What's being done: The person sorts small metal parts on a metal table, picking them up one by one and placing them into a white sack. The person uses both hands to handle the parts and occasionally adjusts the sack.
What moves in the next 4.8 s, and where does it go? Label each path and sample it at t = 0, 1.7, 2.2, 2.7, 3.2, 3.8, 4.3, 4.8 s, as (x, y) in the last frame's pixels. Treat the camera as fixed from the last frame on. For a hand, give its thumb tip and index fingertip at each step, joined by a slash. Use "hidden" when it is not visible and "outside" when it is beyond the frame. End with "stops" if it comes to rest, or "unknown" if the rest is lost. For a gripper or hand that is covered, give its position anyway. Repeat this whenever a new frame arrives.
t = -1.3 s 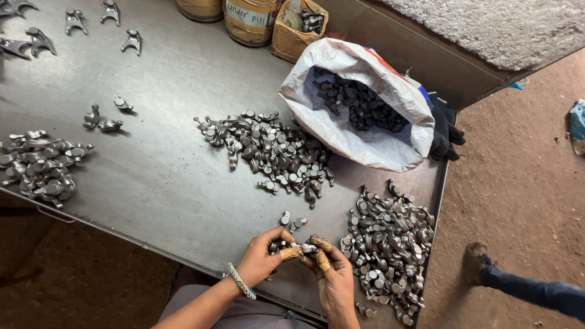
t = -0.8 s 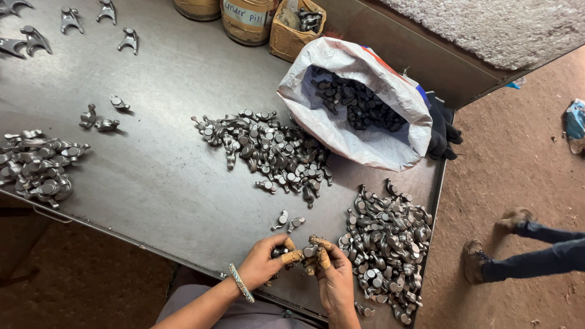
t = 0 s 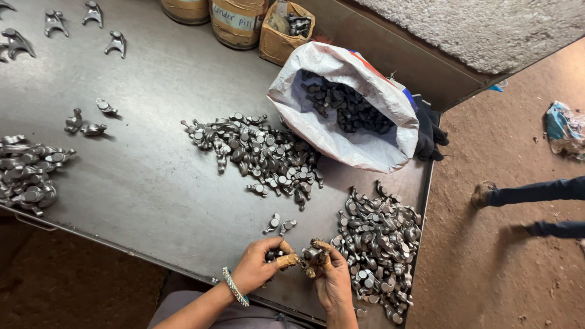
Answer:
small metal rocker arm: (312, 255) outside hidden hidden hidden hidden hidden hidden
heap of metal rocker arms: (262, 155) (262, 155) (259, 140) (265, 167) (280, 186) (279, 178) stops
small metal rocker arm: hidden hidden hidden hidden hidden (288, 285) (319, 279) (313, 274)
left hand: (300, 256)/(295, 249) (246, 198)/(225, 165) (211, 135)/(147, 65) (253, 199)/(232, 146) (269, 264)/(257, 199) (277, 236)/(257, 182) (274, 250)/(248, 185) (290, 253)/(282, 234)
right hand: (324, 249)/(316, 239) outside (206, 157)/(206, 114) (251, 212)/(246, 187) (297, 275)/(301, 251) (284, 295)/(293, 278) (331, 271)/(318, 255) (318, 274)/(318, 253)

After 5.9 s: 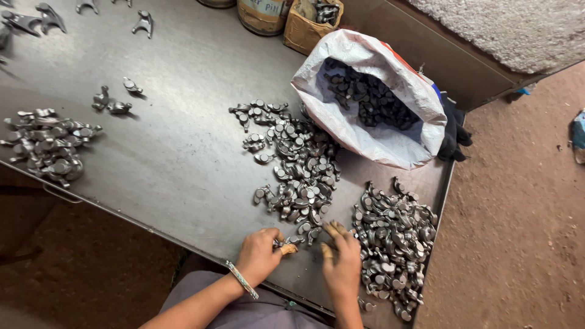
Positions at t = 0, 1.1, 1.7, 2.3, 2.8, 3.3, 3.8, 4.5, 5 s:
handful of metal rocker arms: (278, 244) (273, 258) (278, 266) (272, 257) (260, 240) (272, 249) (273, 248) (260, 235) (264, 235)
small metal rocker arm: hidden hidden hidden hidden (293, 256) (301, 245) (354, 261) hidden hidden
small metal rocker arm: hidden hidden hidden hidden hidden hidden hidden (293, 239) (320, 254)
left hand: (297, 243)/(285, 235) (302, 248)/(297, 256) (305, 237)/(310, 257) (289, 224)/(298, 240) (274, 209)/(284, 221) (295, 238)/(293, 241) (294, 236)/(295, 239) (274, 215)/(277, 217) (276, 216)/(279, 222)
right hand: (325, 247)/(330, 228) (312, 257)/(316, 246) (318, 246)/(314, 239) (309, 249)/(312, 240) (293, 266)/(294, 245) (315, 246)/(316, 239) (353, 262)/(352, 252) (285, 244)/(296, 233) (331, 253)/(326, 234)

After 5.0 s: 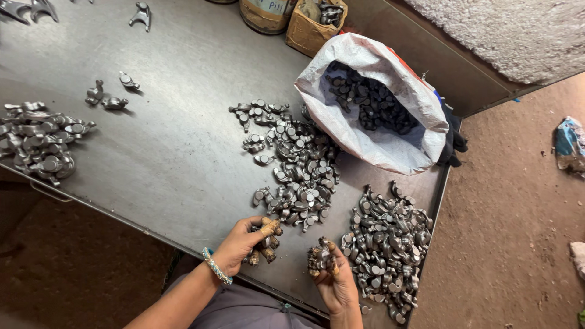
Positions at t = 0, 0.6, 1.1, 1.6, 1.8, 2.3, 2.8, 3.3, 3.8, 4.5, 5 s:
handful of metal rocker arms: (264, 239) (263, 243) (253, 221) (252, 223) (256, 226) (275, 245) (273, 245) (249, 217) (249, 212) (249, 240) (255, 241)
small metal rocker arm: (319, 258) (316, 262) (392, 264) hidden hidden hidden hidden hidden hidden hidden hidden
small metal rocker arm: hidden hidden hidden (301, 243) (292, 243) (308, 244) (298, 247) (394, 279) hidden hidden hidden
left hand: (277, 221)/(280, 226) (279, 223)/(282, 226) (281, 220)/(264, 202) (282, 221)/(268, 208) (285, 224)/(275, 216) (301, 263)/(296, 239) (301, 255)/(295, 241) (273, 217)/(259, 208) (278, 211)/(266, 210) (279, 241)/(274, 238) (279, 222)/(280, 227)
right hand: (330, 257)/(325, 238) (324, 265)/(320, 246) (384, 266)/(397, 255) (302, 252)/(305, 233) (295, 254)/(293, 239) (318, 246)/(323, 239) (314, 252)/(320, 244) (386, 275)/(392, 267) (304, 217)/(303, 199) (290, 246)/(294, 228) (299, 247)/(307, 236)

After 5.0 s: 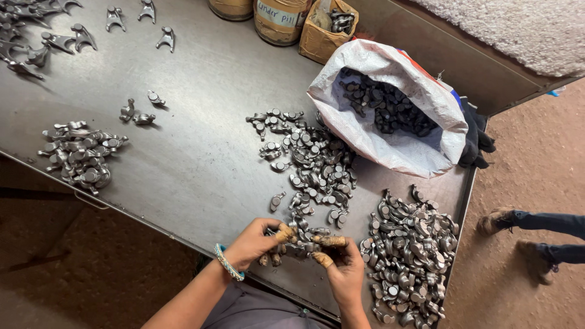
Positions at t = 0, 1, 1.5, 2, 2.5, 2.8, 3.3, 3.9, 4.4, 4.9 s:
handful of metal rocker arms: (275, 247) (288, 271) (286, 266) (287, 264) (289, 267) (289, 263) (310, 246) (299, 244) (296, 242) (304, 232)
small metal rocker arm: (309, 247) (316, 256) (312, 263) (313, 263) (311, 246) (315, 256) (343, 249) hidden hidden hidden
small metal rocker arm: hidden hidden hidden hidden hidden hidden hidden hidden (321, 257) (335, 262)
left hand: (297, 228)/(298, 233) (311, 246)/(316, 253) (304, 242)/(302, 242) (305, 242)/(305, 241) (305, 238)/(310, 244) (304, 239)/(309, 243) (332, 220)/(334, 224) (365, 177)/(362, 146) (299, 260)/(295, 217) (307, 250)/(308, 207)
right hand: (319, 253)/(326, 241) (332, 252)/(325, 249) (316, 270)/(328, 257) (314, 273)/(331, 258) (326, 261)/(319, 250) (327, 260)/(318, 255) (339, 246)/(344, 237) (323, 240)/(336, 225) (319, 262)/(333, 246) (340, 264)/(335, 247)

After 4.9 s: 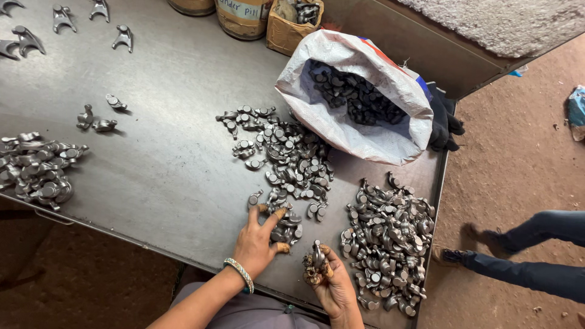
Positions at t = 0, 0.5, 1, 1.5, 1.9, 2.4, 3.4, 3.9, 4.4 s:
small metal rocker arm: (316, 255) (315, 256) (299, 257) (216, 223) (129, 223) (122, 230) stops
small metal rocker arm: hidden hidden hidden (314, 243) (297, 245) (300, 250) (296, 250) (298, 256) (298, 256)
left hand: (288, 246)/(286, 203) (282, 235)/(280, 201) (296, 242)/(300, 238) (217, 210)/(217, 204) (130, 210)/(121, 210) (258, 223)/(252, 211) (289, 237)/(290, 236) (292, 236)/(289, 239) (293, 239)/(291, 242)
right hand: (322, 257)/(317, 241) (320, 257)/(316, 244) (310, 258)/(307, 245) (303, 246)/(310, 230) (293, 251)/(302, 237) (296, 256)/(307, 240) (307, 260)/(314, 246) (311, 253)/(309, 241) (308, 256)/(306, 245)

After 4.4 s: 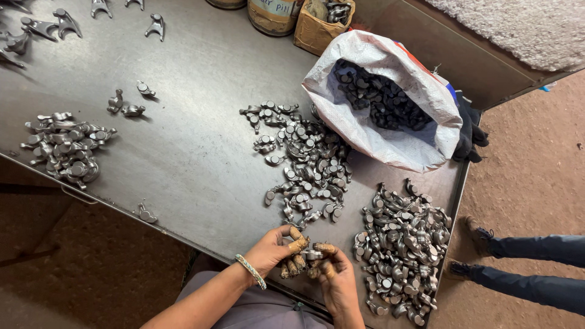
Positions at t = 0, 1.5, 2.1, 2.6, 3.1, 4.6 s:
small metal rocker arm: (313, 255) (325, 246) (408, 284) hidden hidden hidden
small metal rocker arm: hidden hidden hidden (296, 224) (300, 234) (317, 250)
left hand: (310, 238)/(308, 241) (302, 246)/(289, 202) (301, 243)/(307, 233) (290, 219)/(283, 212) (293, 218)/(296, 220) (311, 240)/(313, 237)
right hand: (323, 255)/(320, 245) (320, 254)/(346, 240) (401, 282)/(420, 276) (299, 236)/(302, 210) (310, 248)/(315, 234) (326, 245)/(319, 239)

